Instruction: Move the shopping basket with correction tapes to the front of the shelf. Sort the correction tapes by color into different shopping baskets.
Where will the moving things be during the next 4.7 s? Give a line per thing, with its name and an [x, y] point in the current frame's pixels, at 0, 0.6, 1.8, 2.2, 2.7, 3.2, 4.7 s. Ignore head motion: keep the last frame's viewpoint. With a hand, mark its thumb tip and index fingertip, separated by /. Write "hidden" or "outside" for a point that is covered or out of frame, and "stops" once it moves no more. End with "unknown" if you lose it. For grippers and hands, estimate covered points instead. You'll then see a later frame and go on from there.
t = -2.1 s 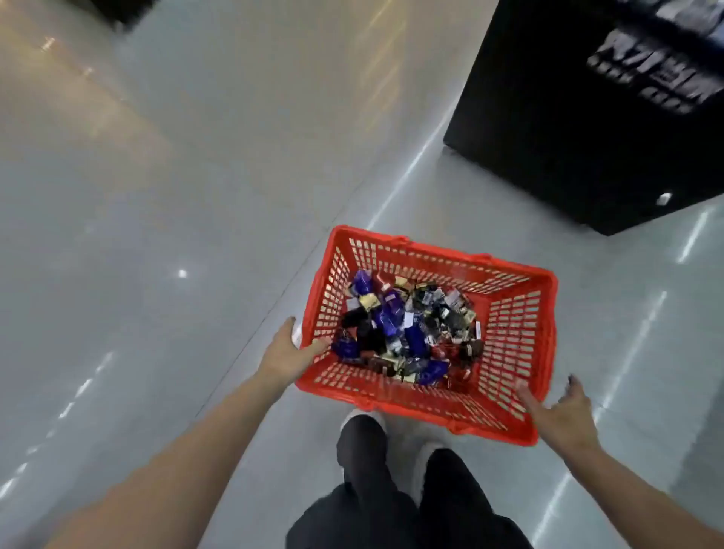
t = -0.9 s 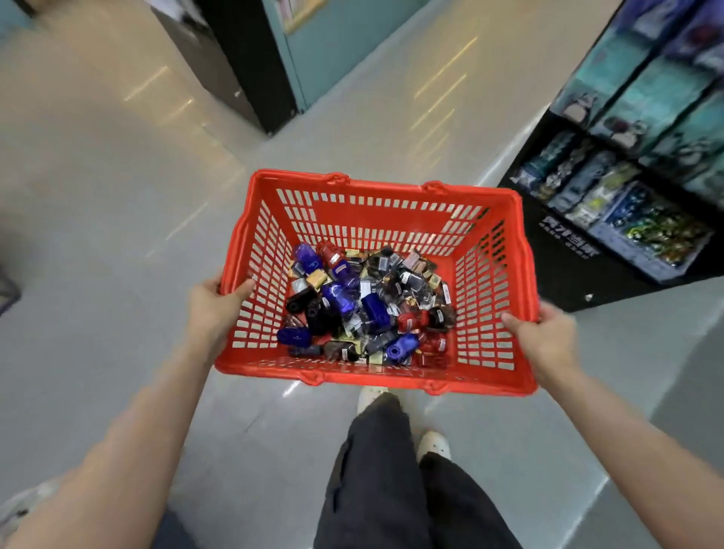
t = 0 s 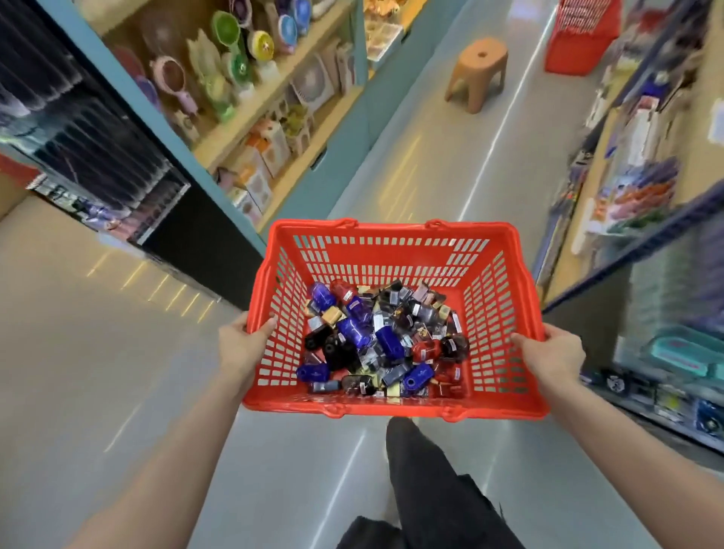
red shopping basket with mixed stationery: [395, 323] [433, 126] outside outside outside [571, 35] [562, 97]
bunch of blue correction tapes: [368, 333] [412, 115] outside outside outside [584, 13] [565, 79]
red and blue pair of correction tapes: [333, 294] [394, 96] outside outside outside [596, 27] [579, 92]
left hand: [274, 312]/[264, 314] [353, 88]/[348, 91] outside outside outside outside [559, 70]/[567, 74]
right hand: [511, 329]/[521, 330] [515, 131]/[526, 136] outside outside outside [570, 33]/[565, 41] [551, 85]/[557, 91]

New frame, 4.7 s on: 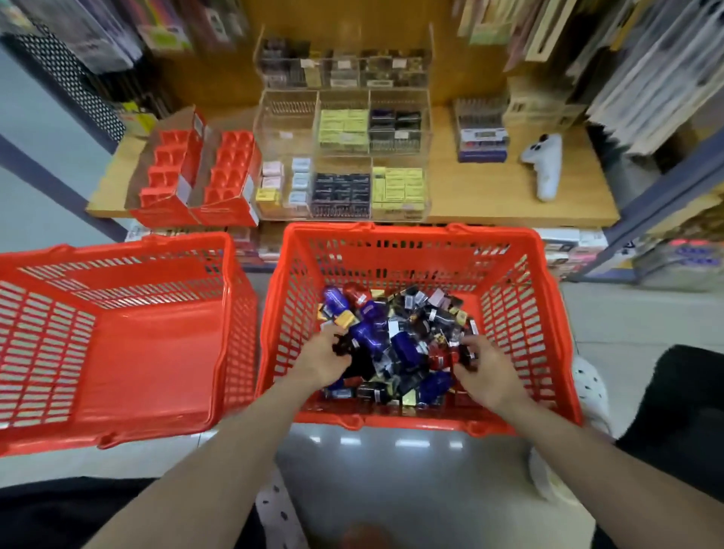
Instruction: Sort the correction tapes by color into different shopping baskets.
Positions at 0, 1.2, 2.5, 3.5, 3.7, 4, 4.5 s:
bunch of blue correction tapes: [379, 334] [378, 337] [376, 309] [150, 351] [170, 339] [190, 356] [200, 333]
pair of dark brown correction tapes: hidden hidden [428, 320] [215, 319] [243, 302] [235, 339] [233, 296]
left hand: [345, 359]/[342, 335] [375, 322]/[376, 316] [396, 309]/[375, 294] [156, 342]/[135, 332] [176, 334]/[156, 321] [196, 359]/[182, 339] [162, 358]/[155, 332]
right hand: [454, 366]/[459, 344] [389, 338]/[394, 325] [414, 318]/[423, 314] [178, 336]/[186, 317] [213, 317]/[213, 300] [213, 346]/[206, 330] [214, 320]/[207, 300]

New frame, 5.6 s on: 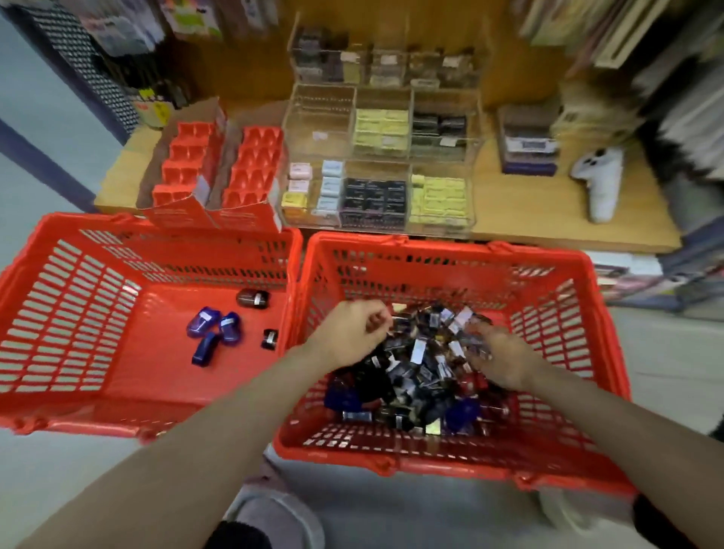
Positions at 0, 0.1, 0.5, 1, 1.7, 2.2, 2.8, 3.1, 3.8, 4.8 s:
bunch of blue and black correction tapes: hidden hidden hidden [364, 374] [407, 365] [428, 394] [380, 362] [385, 356] [181, 303] [226, 365]
bunch of red and brown correction tapes: hidden hidden hidden hidden [480, 381] [509, 362] [492, 377] [492, 363] [213, 297] [268, 351]
left hand: [383, 326]/[388, 325] [388, 349]/[390, 339] [375, 393]/[378, 363] [375, 367]/[373, 360] [424, 353]/[413, 350] [439, 407]/[431, 384] [408, 353]/[390, 352] [410, 344]/[395, 344] [192, 289]/[179, 288] [248, 276]/[252, 271]
right hand: [465, 356]/[464, 331] [471, 362]/[469, 338] [472, 425]/[466, 404] [463, 411]/[456, 393] [477, 392]/[470, 362] [504, 362]/[513, 348] [516, 397]/[484, 360] [485, 366]/[489, 343] [201, 311]/[207, 282] [299, 289]/[286, 285]

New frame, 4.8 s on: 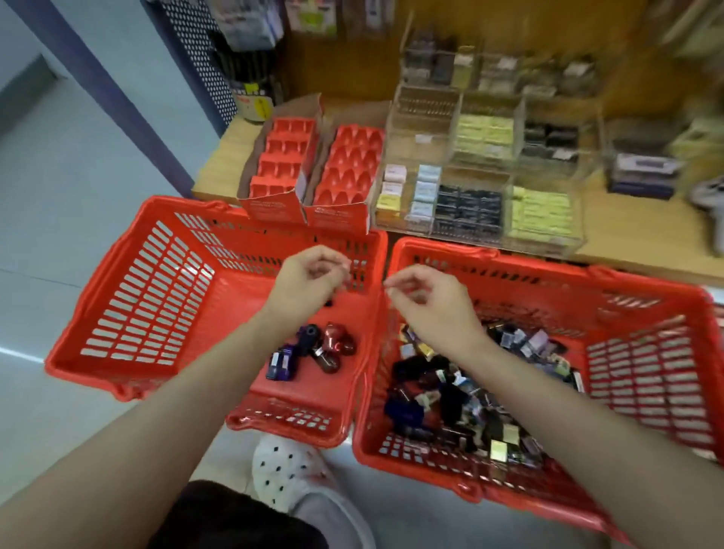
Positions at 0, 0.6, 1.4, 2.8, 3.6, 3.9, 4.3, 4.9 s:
red and blue pair of correction tapes: [450, 322] [450, 322] [451, 340] [429, 339] [336, 284] [235, 308] [274, 318] hidden
black correction tape: hidden hidden hidden [436, 412] [383, 295] [281, 312] [309, 336] [304, 381]
left hand: [340, 275]/[347, 270] [409, 339]/[458, 306] [460, 348]/[438, 326] [436, 341]/[415, 321] [361, 286]/[359, 268] [261, 321]/[256, 310] [289, 338]/[281, 330] [346, 301]/[351, 299]
right hand: [392, 294]/[384, 289] [535, 362]/[528, 356] [537, 393]/[534, 384] [449, 412]/[426, 385] [374, 301]/[378, 252] [265, 334]/[281, 294] [303, 352]/[322, 313] [436, 337]/[424, 334]

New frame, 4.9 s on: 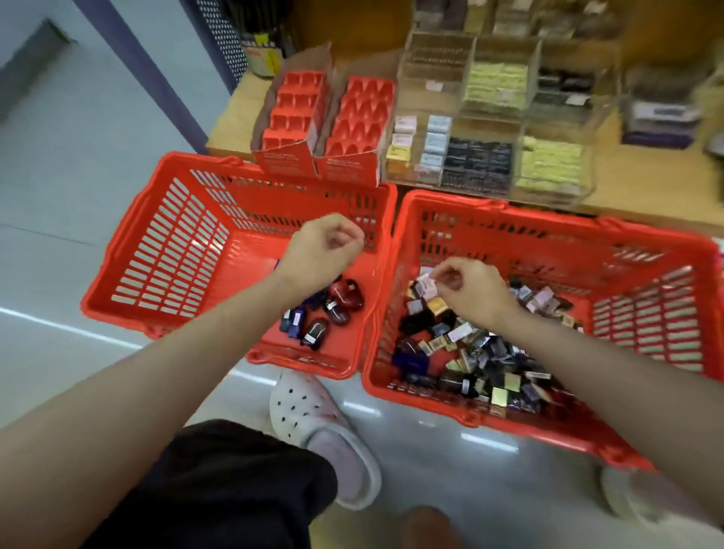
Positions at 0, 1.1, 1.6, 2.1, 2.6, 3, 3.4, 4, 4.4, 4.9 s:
bunch of blue and dark correction tapes: [411, 361] [430, 348] [438, 348] [437, 344] [433, 341] [442, 308] [442, 308] [475, 314] [396, 235] [257, 270]
bunch of dark red correction tapes: hidden hidden [573, 391] [563, 397] [557, 398] [452, 362] [483, 351] [543, 331] [441, 243] [301, 273]
left hand: [356, 247]/[361, 243] [432, 358]/[428, 326] [451, 363]/[439, 324] [459, 350]/[440, 322] [457, 350]/[439, 329] [462, 314]/[450, 293] [461, 315]/[443, 290] [499, 319]/[485, 297] [424, 238]/[411, 218] [273, 284]/[268, 266]
right hand: [441, 284]/[430, 281] [549, 357]/[544, 352] [578, 372]/[571, 363] [567, 411]/[561, 367] [552, 397]/[552, 379] [449, 366]/[449, 356] [443, 387]/[435, 366] [538, 317]/[524, 309] [428, 237]/[430, 215] [288, 288]/[296, 268]

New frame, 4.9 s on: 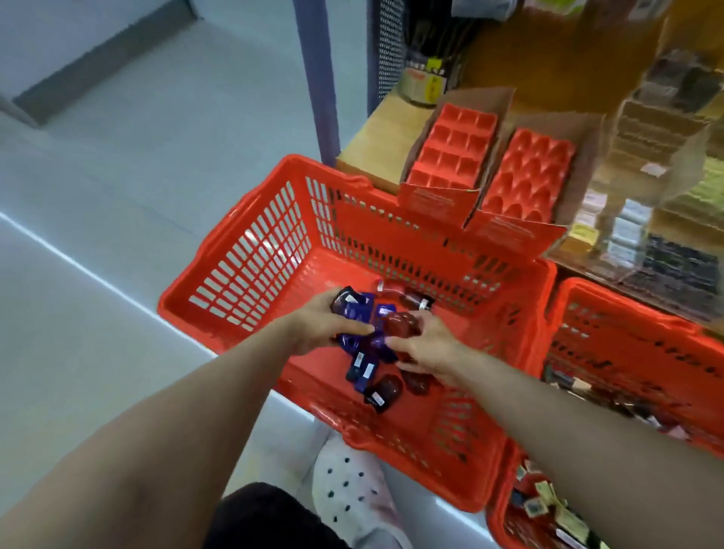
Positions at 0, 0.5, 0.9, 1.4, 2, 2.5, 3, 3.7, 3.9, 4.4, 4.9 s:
bunch of blue and dark correction tapes: [354, 311] [375, 321] [378, 348] stops
bunch of dark red correction tapes: [402, 328] [406, 344] [436, 366] [436, 366] hidden hidden hidden hidden hidden hidden hidden
black correction tape: [501, 489] [501, 489] [501, 489] [511, 490] [495, 488] [569, 480] [588, 492] [564, 457] [565, 452] [550, 434] [510, 426]
red correction tape: hidden hidden hidden hidden hidden outside outside [592, 451] [592, 445] [570, 441] [531, 431]
left hand: [369, 334]/[364, 309] [376, 354]/[368, 307] [479, 338]/[486, 333] [543, 511]/[535, 491] [535, 490]/[514, 485] [632, 522]/[607, 505] [662, 502]/[635, 489] [616, 450]/[619, 434] [621, 461]/[619, 430] [591, 458]/[597, 423] [550, 449]/[557, 412]
right hand: [383, 341]/[393, 319] [412, 344]/[418, 311] [546, 342]/[549, 337] outside/[720, 533] outside outside outside outside/[662, 515] outside [628, 518]/[636, 460] [632, 478]/[627, 444]

